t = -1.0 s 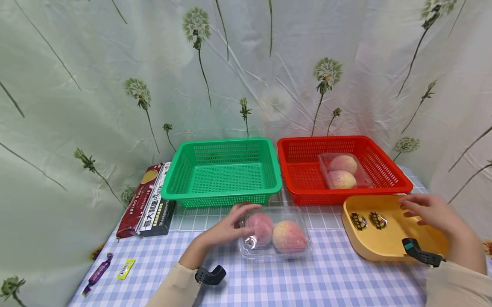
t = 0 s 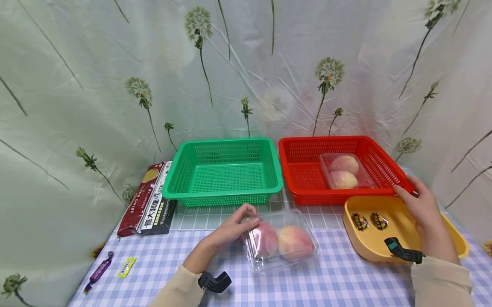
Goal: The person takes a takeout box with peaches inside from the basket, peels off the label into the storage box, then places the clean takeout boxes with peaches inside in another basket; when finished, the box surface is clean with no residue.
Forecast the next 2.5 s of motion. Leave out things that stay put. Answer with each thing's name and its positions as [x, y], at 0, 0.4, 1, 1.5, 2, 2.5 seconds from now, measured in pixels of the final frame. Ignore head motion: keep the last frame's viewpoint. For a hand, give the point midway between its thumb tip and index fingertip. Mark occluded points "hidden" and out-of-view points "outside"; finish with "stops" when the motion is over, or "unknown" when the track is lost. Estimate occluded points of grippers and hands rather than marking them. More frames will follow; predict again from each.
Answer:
clear plastic box with two peaches: [280, 240] [285, 245] [304, 181] [309, 160] [317, 163] [318, 166]
left hand: [257, 220] [264, 219] [275, 172] [291, 150] [305, 148] [311, 160]

